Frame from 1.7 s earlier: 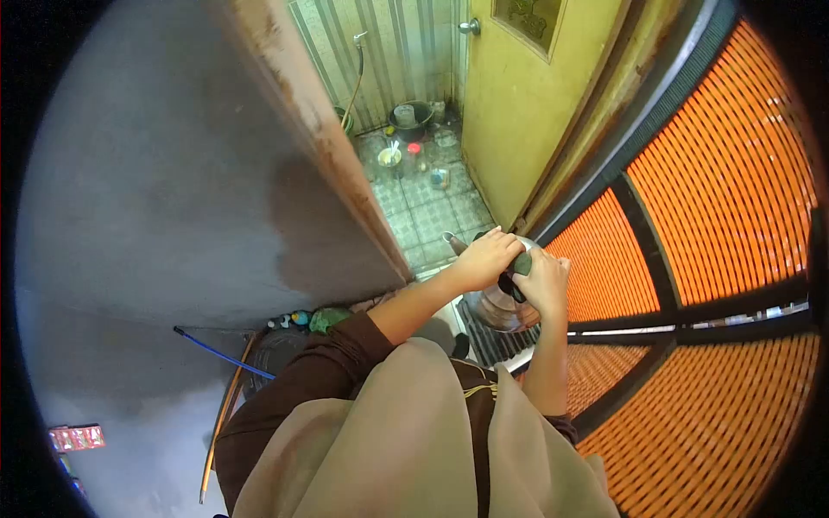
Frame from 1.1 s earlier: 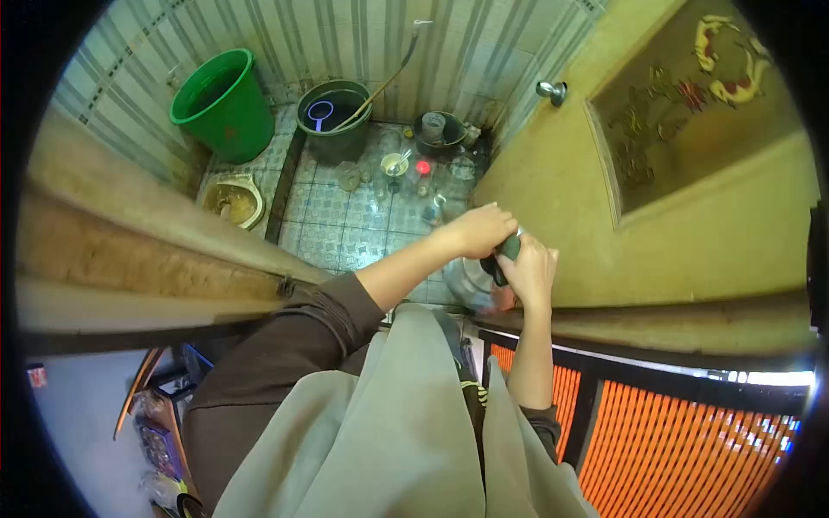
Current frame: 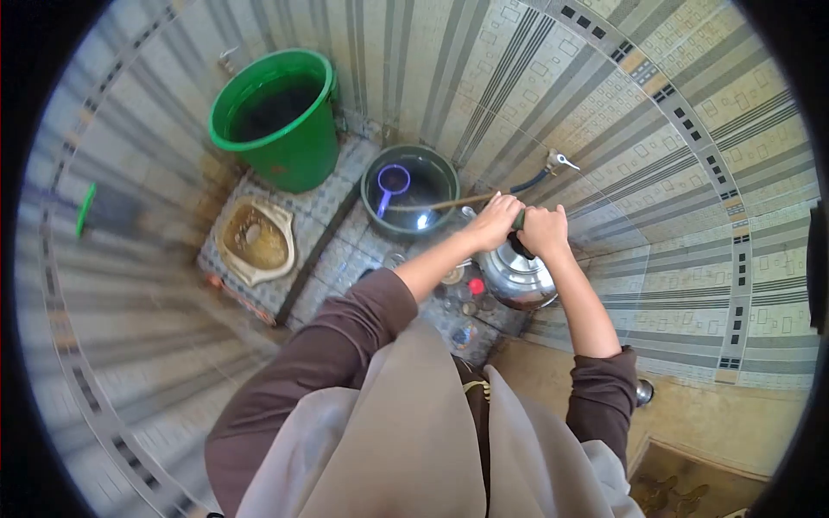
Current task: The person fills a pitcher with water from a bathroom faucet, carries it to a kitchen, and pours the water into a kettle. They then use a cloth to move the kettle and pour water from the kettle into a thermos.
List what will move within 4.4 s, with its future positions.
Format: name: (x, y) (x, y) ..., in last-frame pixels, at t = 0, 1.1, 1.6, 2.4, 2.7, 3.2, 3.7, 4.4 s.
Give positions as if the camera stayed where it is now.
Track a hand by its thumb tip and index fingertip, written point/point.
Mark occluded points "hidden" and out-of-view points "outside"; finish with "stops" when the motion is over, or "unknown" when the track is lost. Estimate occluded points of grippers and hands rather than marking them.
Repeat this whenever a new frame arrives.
silver metal kettle: (519, 269) (493, 195) (495, 189) (502, 179) stops
dark green cloth: (518, 221) (476, 158) hidden hidden hidden hidden hidden hidden
left hand: (510, 229)/(522, 209) (474, 167)/(478, 149) (473, 164)/(475, 146) (472, 159)/(475, 141) (471, 158)/(473, 141) (468, 155)/(469, 139) stops
right hand: (523, 230)/(530, 222) (480, 157)/(485, 163) (475, 150)/(481, 158) (475, 148)/(481, 151) (474, 148)/(479, 152) (470, 144)/(477, 149) (468, 150)/(474, 148) (468, 152)/(473, 148)

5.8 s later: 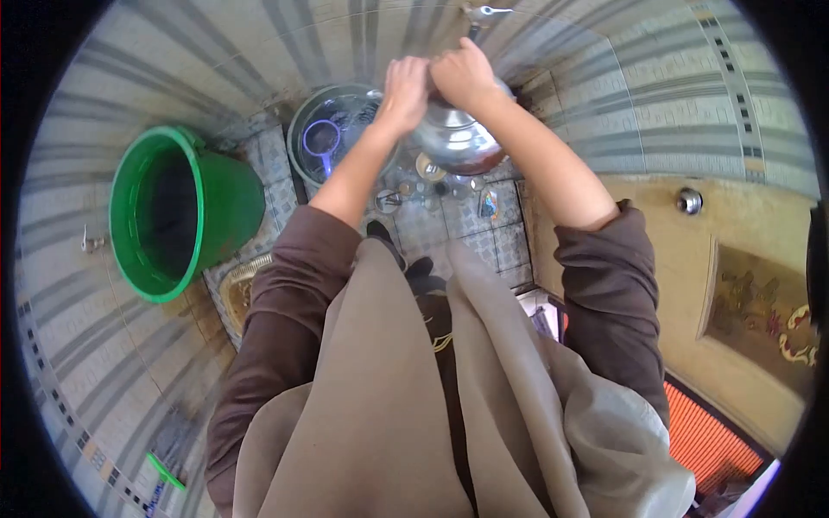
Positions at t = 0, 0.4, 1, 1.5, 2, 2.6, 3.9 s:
silver metal kettle: (462, 129) (447, 127) (476, 98) (480, 89) (486, 93) (488, 90) (490, 85)
dark green cloth: (431, 80) (436, 67) (409, 69) hidden hidden hidden hidden
metal kettle lid with black knob: (453, 117) (445, 103) hidden hidden hidden hidden (469, 78)
left hand: (423, 85)/(428, 63) (423, 76)/(436, 52) (412, 80)/(406, 56) (408, 85)/(398, 62) stops
right hand: (441, 74)/(445, 76) (448, 63)/(449, 63) (416, 62)/(426, 65) (406, 68)/(418, 70) (403, 71)/(415, 70) stops

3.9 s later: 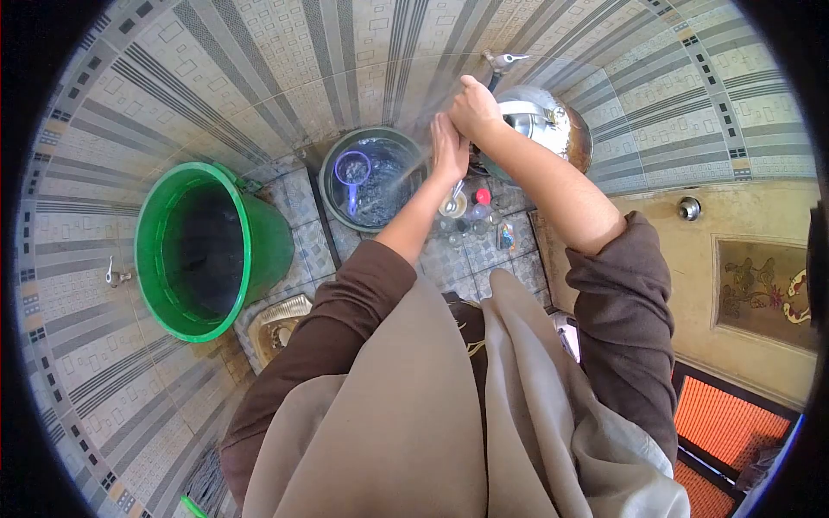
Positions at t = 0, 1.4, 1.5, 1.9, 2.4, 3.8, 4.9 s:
silver metal kettle: (534, 135) (540, 124) (538, 124) (533, 125) (525, 124) (510, 123) (500, 169)
metal kettle lid with black knob: (517, 128) (520, 120) (518, 120) (512, 121) (504, 122) (488, 122) hidden
right hand: (460, 119)/(469, 120) (465, 115)/(474, 115) (463, 115)/(472, 115) (457, 118)/(466, 117) (447, 121)/(456, 120) (430, 124)/(440, 122) (475, 133)/(477, 135)

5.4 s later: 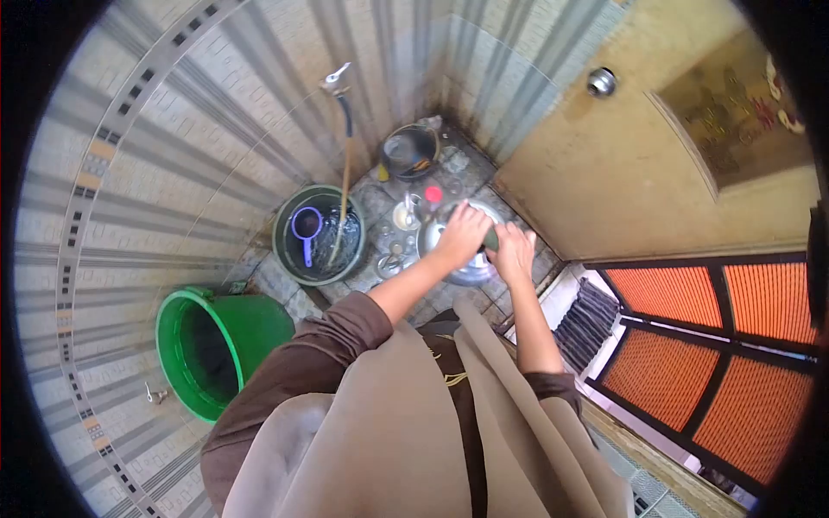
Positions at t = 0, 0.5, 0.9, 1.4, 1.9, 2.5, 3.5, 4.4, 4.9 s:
silver metal kettle: (466, 243) (612, 292) (667, 319) (664, 410) (636, 481) outside outside outside outside
dark green cloth: (491, 238) (630, 292) (673, 331) (668, 420) (636, 490) outside outside outside outside
metal kettle lid with black knob: hidden hidden hidden (660, 411) (632, 481) hidden hidden hidden hidden
left hand: (478, 233)/(487, 222) (625, 283)/(637, 283) (673, 320)/(681, 325) (672, 413)/(676, 421) (640, 483)/(640, 491) outside outside outside outside
right hand: (489, 251)/(496, 232) (624, 300)/(635, 290) (668, 333)/(676, 332) (662, 420)/(665, 423) (634, 488)/(634, 492) outside outside outside outside

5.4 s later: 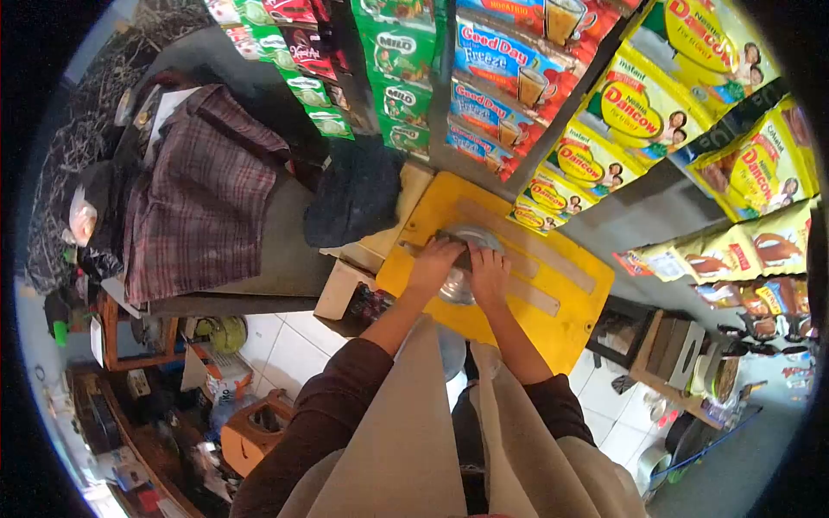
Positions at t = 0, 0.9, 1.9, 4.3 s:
dark green cloth: (462, 256) (381, 278) (395, 324) (546, 328)
metal kettle lid with black knob: hidden (459, 260) (460, 260) (547, 278)
left hand: (450, 263)/(462, 246) (375, 289)/(370, 278) (390, 327)/(384, 320) (463, 379)/(463, 366)
right hand: (464, 272)/(471, 246) (474, 267)/(478, 254) (468, 281)/(469, 268) (543, 288)/(542, 287)

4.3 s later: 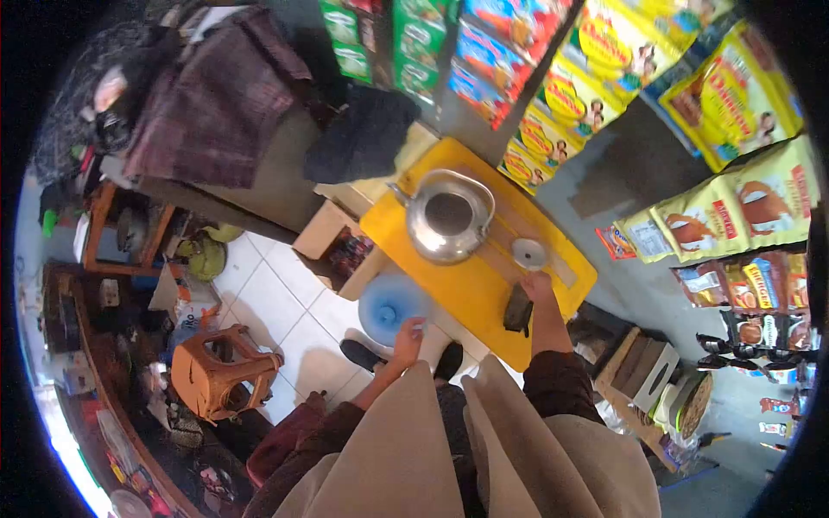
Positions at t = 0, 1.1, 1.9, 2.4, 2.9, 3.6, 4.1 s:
plastic pitcher with blue lid: hidden hidden (76, 383) (76, 380) (66, 329) (144, 262) (340, 272)
left hand: (420, 334)/(423, 321) (161, 371)/(160, 364) (94, 375)/(93, 380) (83, 378)/(85, 392) (92, 325)/(89, 342) (178, 303)/(178, 252) (327, 299)/(354, 264)
right hand: (523, 271)/(522, 269) (174, 314)/(173, 306) (89, 345)/(88, 347) (71, 376)/(72, 368) (69, 313)/(72, 315) (135, 292)/(143, 314) (351, 272)/(358, 285)

